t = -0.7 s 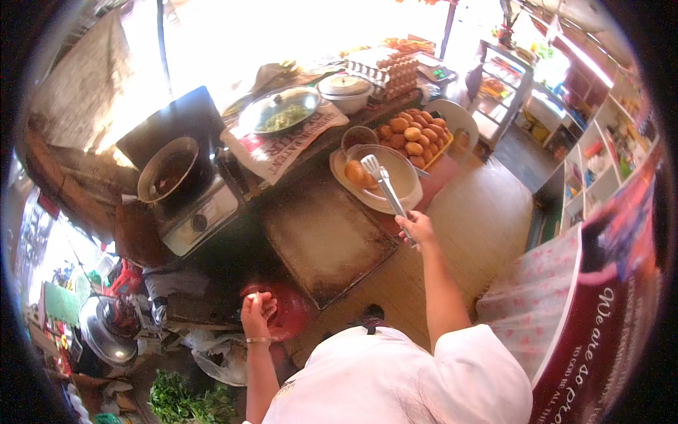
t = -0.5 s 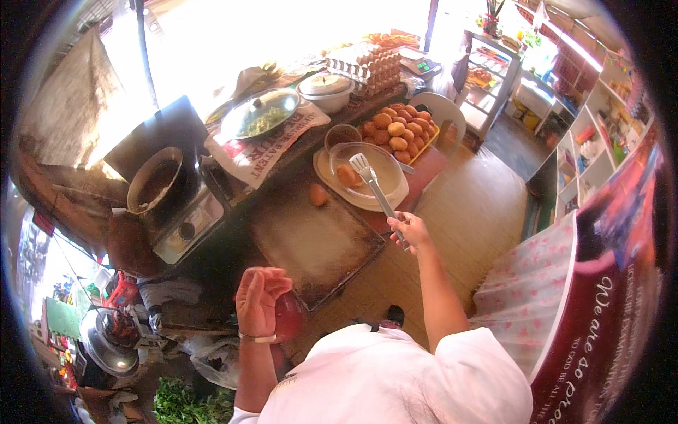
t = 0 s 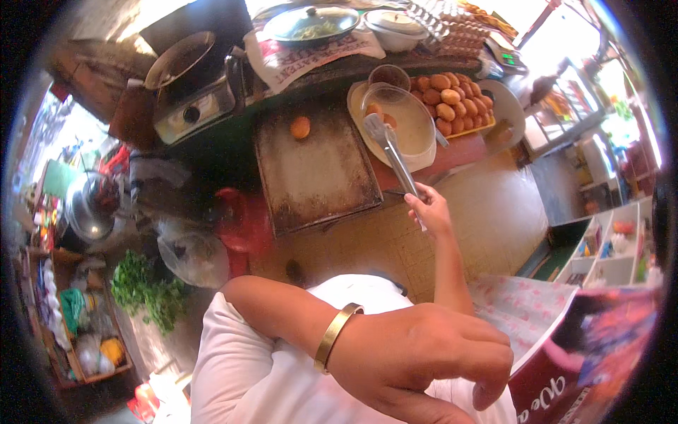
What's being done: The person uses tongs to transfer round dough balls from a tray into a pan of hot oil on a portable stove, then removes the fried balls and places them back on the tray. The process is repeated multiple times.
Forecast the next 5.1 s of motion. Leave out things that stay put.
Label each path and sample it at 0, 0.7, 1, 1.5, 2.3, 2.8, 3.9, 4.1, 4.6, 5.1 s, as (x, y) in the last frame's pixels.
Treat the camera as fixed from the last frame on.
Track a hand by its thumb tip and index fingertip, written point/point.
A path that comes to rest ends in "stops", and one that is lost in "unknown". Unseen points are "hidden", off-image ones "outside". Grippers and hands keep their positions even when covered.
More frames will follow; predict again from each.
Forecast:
metal tongs: (396, 164) (324, 152) (322, 149) (342, 152) (476, 112) (469, 94) (394, 125) (420, 117) (489, 91) (482, 93)
fried dough ball: (301, 127) (301, 127) (301, 127) (320, 89) (480, 85) (459, 78) hidden hidden hidden hidden
fried dough ball: (373, 112) (373, 112) (373, 112) (373, 112) (373, 112) (373, 112) (375, 114) (400, 98) (485, 72) (476, 78)
left hand: outside/(472, 399) (368, 373)/(400, 313) (332, 229)/(336, 216) (307, 231)/(301, 217) (415, 217)/(407, 206) (422, 214)/(407, 212) (348, 245)/(338, 248) (357, 252)/(346, 259) (384, 234)/(373, 239) (393, 255)/(381, 261)
right hand: (407, 197)/(413, 187) (332, 169)/(342, 150) (336, 173)/(341, 155) (351, 174)/(354, 169) (485, 138)/(489, 128) (474, 115)/(479, 105) (419, 143)/(413, 132) (444, 134)/(436, 129) (504, 109)/(504, 99) (498, 111)/(496, 103)

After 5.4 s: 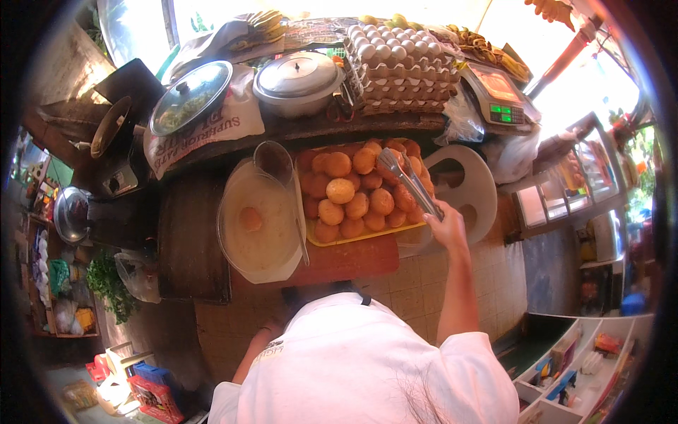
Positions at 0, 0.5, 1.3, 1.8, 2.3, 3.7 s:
metal tongs: (410, 183) (397, 201) (274, 232) (340, 210) (412, 203) hidden
fried dough ball: (250, 218) (250, 218) (250, 218) (315, 175) (396, 176) (396, 176)
right hand: (426, 217)/(434, 200) (414, 236)/(424, 220) (294, 256)/(296, 231) (358, 251)/(371, 227) (420, 240)/(434, 225) (292, 275)/(283, 251)

